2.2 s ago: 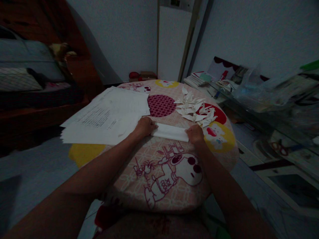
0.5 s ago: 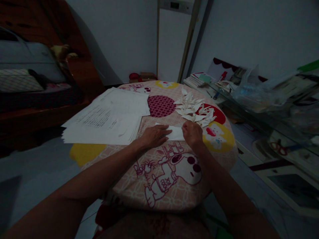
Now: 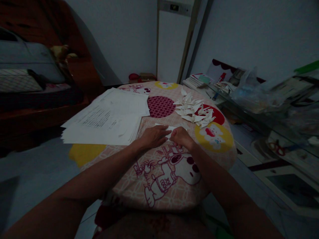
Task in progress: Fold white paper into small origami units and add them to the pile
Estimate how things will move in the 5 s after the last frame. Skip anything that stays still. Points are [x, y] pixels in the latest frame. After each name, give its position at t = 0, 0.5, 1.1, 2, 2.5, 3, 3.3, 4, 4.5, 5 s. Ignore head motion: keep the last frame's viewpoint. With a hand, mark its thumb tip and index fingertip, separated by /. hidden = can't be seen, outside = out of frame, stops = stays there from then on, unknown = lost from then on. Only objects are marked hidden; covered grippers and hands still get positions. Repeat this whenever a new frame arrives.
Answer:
small square of white origami paper: [169, 132] [171, 134] [170, 133] [165, 132] [166, 130] [171, 131] [171, 127] [174, 151] [172, 147] [172, 141]
left hand: [166, 138]/[171, 132] [166, 138]/[170, 132] [166, 139]/[170, 131] [149, 128]/[154, 124] [156, 125]/[156, 120] [166, 133]/[167, 129] [153, 122]/[154, 105] unknown
right hand: [171, 140]/[170, 140] [183, 143]/[182, 143] [172, 140]/[173, 140] [173, 139]/[174, 139] [173, 138]/[175, 138] [178, 132]/[175, 126] [184, 135]/[180, 136] [192, 154]/[187, 159] [189, 158]/[183, 157] [184, 143]/[183, 135]

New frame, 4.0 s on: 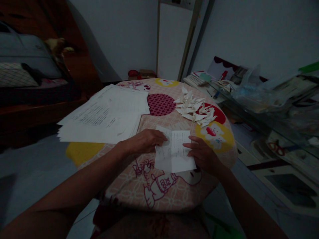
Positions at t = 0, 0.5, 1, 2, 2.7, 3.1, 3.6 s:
small square of white origami paper: [173, 150] [172, 146] [172, 140] stops
right hand: [192, 154]/[187, 158] [189, 158]/[183, 156] [184, 142]/[183, 134] [185, 141]/[183, 138] [185, 140]/[183, 138] [187, 141]/[185, 138] [179, 145]/[177, 146]

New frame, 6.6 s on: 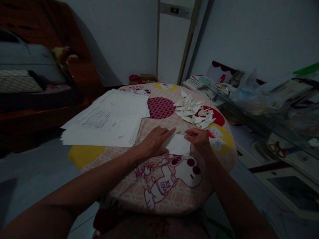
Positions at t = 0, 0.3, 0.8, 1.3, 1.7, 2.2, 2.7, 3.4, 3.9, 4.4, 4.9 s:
small square of white origami paper: [175, 144] [170, 135] [172, 128] [169, 129] [167, 132] [166, 137] stops
left hand: [166, 150]/[175, 129] [166, 133]/[169, 126] [163, 122]/[160, 109] [158, 122]/[160, 116] [156, 123]/[158, 122] [162, 133]/[163, 131] [162, 132]/[163, 132] [155, 131]/[157, 132] [160, 132]/[161, 133] stops
right hand: [185, 136]/[185, 133] [181, 133]/[181, 129] [184, 121]/[184, 119] [177, 128]/[177, 124] [176, 131]/[176, 126] [175, 134]/[173, 132] [174, 133]/[171, 134] [174, 133]/[172, 136] [169, 133]/[169, 136] stops

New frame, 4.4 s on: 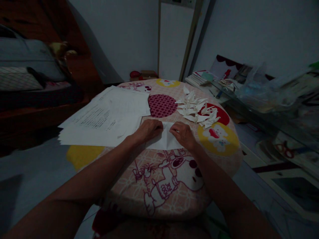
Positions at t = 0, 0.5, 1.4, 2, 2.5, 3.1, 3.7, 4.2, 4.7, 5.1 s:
small square of white origami paper: [166, 138] [167, 138] [165, 142] [169, 146] [169, 150] [167, 152] [168, 143] [166, 142] [168, 143] [168, 145]
left hand: [160, 130]/[162, 132] [162, 130]/[163, 131] [168, 129]/[166, 132] [172, 133]/[168, 133] [171, 137]/[167, 137] [170, 136]/[166, 137] [172, 134]/[170, 132] [170, 129]/[165, 131] [164, 136]/[166, 131] [165, 138]/[168, 140]
right hand: [171, 130]/[170, 134] [170, 130]/[169, 134] [173, 131]/[172, 136] [174, 132]/[175, 137] [173, 137]/[175, 141] [170, 138]/[173, 141] [175, 134]/[173, 137] [171, 133]/[173, 135] [173, 136]/[173, 137] [175, 138]/[173, 140]

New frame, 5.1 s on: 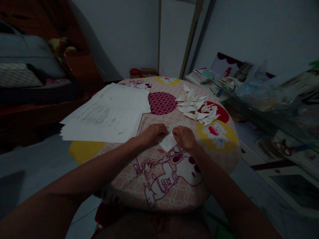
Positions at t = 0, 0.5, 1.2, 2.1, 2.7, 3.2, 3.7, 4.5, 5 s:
left hand: [165, 135]/[168, 137] [161, 147]/[171, 145] [161, 158]/[171, 152] [170, 157]/[173, 135] [168, 157]/[171, 134] [158, 155]/[160, 137] [162, 151]/[162, 148] [164, 157]/[172, 159] [164, 144]/[162, 143]
right hand: [175, 135]/[173, 137] [176, 141]/[174, 144] [177, 154]/[173, 147] [174, 153]/[173, 142] [171, 154]/[169, 142] [177, 157]/[174, 145] [177, 156]/[174, 145] [174, 133]/[170, 130] [174, 128]/[176, 127]

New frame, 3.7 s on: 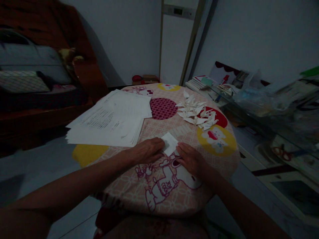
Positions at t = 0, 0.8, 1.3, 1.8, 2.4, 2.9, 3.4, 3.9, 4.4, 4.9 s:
small square of white origami paper: [169, 144] [168, 142] [170, 140] [172, 139] [173, 145] [173, 146] [174, 145] stops
left hand: [163, 155]/[162, 152] [164, 161]/[173, 163] [164, 147]/[162, 147] [167, 147]/[169, 145] [163, 153]/[168, 153] [171, 157]/[173, 150] [171, 155]/[172, 152] [169, 148]/[169, 150] [173, 147]/[169, 148] [173, 147]/[170, 148]
right hand: [177, 160]/[174, 149] [174, 137]/[170, 134] [174, 132]/[176, 131] [179, 136]/[182, 133] [183, 149]/[176, 148] [178, 155]/[175, 154] [178, 153]/[178, 157] [178, 148]/[180, 155] [178, 150]/[180, 153] [180, 155]/[176, 157]

